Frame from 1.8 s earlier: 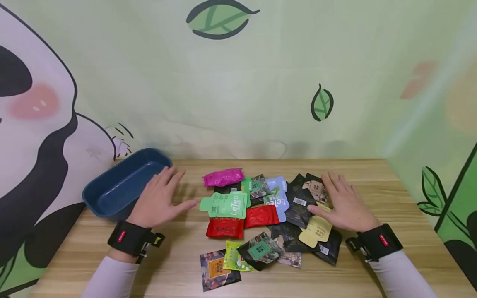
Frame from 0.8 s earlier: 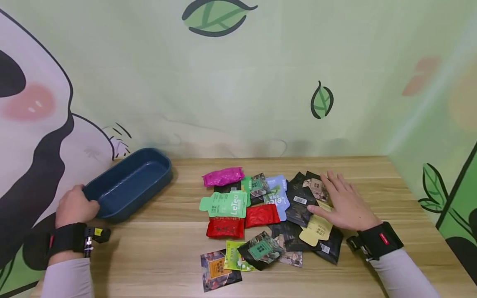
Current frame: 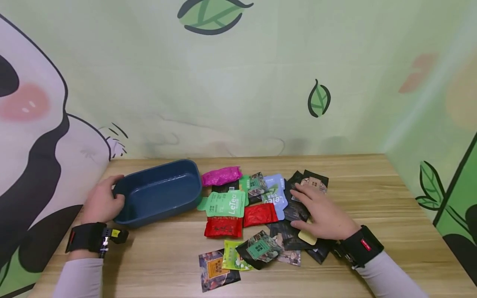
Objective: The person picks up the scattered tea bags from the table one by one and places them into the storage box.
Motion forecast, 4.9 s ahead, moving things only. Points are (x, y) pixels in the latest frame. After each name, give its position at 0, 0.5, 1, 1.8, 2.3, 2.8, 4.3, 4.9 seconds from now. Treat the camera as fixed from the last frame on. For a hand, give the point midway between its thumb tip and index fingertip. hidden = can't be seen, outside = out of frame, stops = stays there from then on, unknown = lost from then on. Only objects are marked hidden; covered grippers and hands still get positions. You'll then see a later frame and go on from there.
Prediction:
dark blue storage box: (157, 194) (179, 196) (191, 198) (195, 202) (199, 200) (199, 201) (199, 201) (192, 202)
black tea bag with barcode: (295, 207) (300, 209) (310, 205) (206, 206) (174, 203) stops
magenta tea packet: (221, 175) (221, 175) (221, 175) (221, 175) (221, 175) (234, 171) (220, 168) (188, 199)
left hand: (129, 181) (151, 179) (163, 179) (169, 180) stops
right hand: (285, 202) (290, 207) (302, 199) (209, 198) (209, 172) (235, 165) (221, 166) (186, 187)

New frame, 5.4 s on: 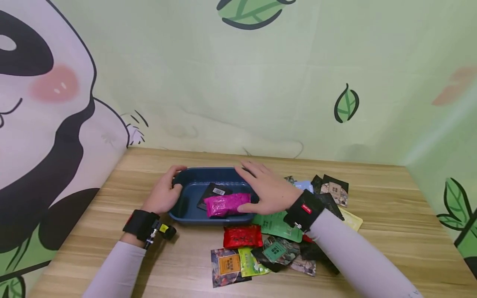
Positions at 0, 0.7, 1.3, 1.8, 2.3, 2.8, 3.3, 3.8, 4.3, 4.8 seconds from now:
mint green LeTea pouch: (277, 224) (277, 224) (279, 225) (290, 209) (257, 185) (219, 183) (219, 190) stops
light blue LeTea pouch: (303, 186) (303, 186) (303, 186) (303, 186) (303, 186) (303, 186) (303, 186) (303, 186) (303, 186) (303, 200)
right hand: (234, 184) (265, 213) (274, 220) (286, 203) (258, 182) (222, 182) (242, 181) (266, 185) (286, 190) (290, 192)

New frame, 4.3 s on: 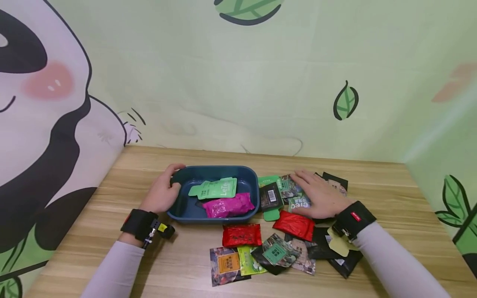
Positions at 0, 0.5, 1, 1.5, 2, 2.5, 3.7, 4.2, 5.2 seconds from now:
light blue LeTea pouch: (299, 200) (303, 201) (309, 204) (320, 199) (294, 177) (230, 175) (205, 196) stops
green LeTea pouch with yellow fruit print: (268, 182) (268, 182) (268, 182) (268, 182) (268, 182) (268, 182) (268, 182) (268, 182) (269, 196)
right hand: (285, 188) (289, 190) (292, 187) (306, 172) (293, 151) (246, 155) (264, 172) (259, 188) (261, 193)

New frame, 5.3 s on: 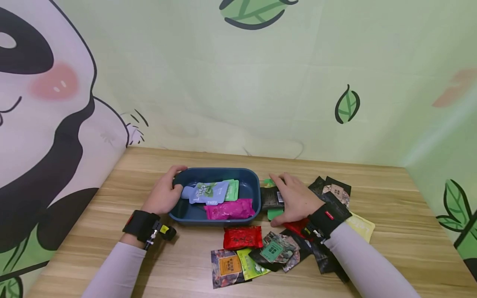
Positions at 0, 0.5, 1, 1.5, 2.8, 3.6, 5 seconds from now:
dark blue storage box: (215, 196) (215, 196) (215, 197) (216, 197) (218, 197) (219, 197) (239, 205)
green LeTea pouch with yellow fruit print: (274, 199) (295, 192) (303, 189) (258, 186) (227, 204) stops
black tea bag with barcode: (271, 198) (271, 198) (271, 198) hidden hidden (276, 206) (285, 192)
left hand: (186, 173) (185, 172) (186, 173) (185, 173) (188, 169) (188, 169) (205, 179)
right hand: (265, 194) (285, 188) (292, 184) (249, 183) (235, 184) (264, 200) (277, 189)

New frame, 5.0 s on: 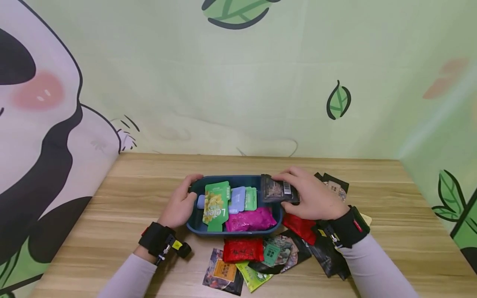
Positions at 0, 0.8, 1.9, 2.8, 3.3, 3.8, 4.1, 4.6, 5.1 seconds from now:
black tea bag with barcode: (279, 190) (252, 203) stops
red tea packet: (300, 228) (300, 228) (300, 224) (250, 210) (217, 223) stops
red tea packet: (244, 250) (244, 250) (244, 250) (244, 250) (244, 250) (244, 250) (244, 250) (229, 252) (235, 256)
right hand: (272, 187) (279, 189) (290, 218) (245, 205) (213, 214) (228, 239) (233, 256) (236, 266) (236, 258)

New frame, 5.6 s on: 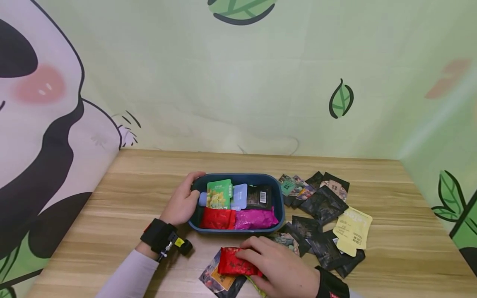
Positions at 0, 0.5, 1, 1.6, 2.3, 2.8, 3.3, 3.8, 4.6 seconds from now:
red tea packet: (237, 262) (247, 218) (252, 188) stops
dark patterned tea bag with green label: (288, 187) (288, 187) hidden hidden (289, 188) (288, 192) (289, 191) (295, 189) (266, 199)
right hand: (238, 257) (247, 216) (251, 186) (254, 184) (279, 183) (276, 189) (279, 187) (286, 182) (261, 199)

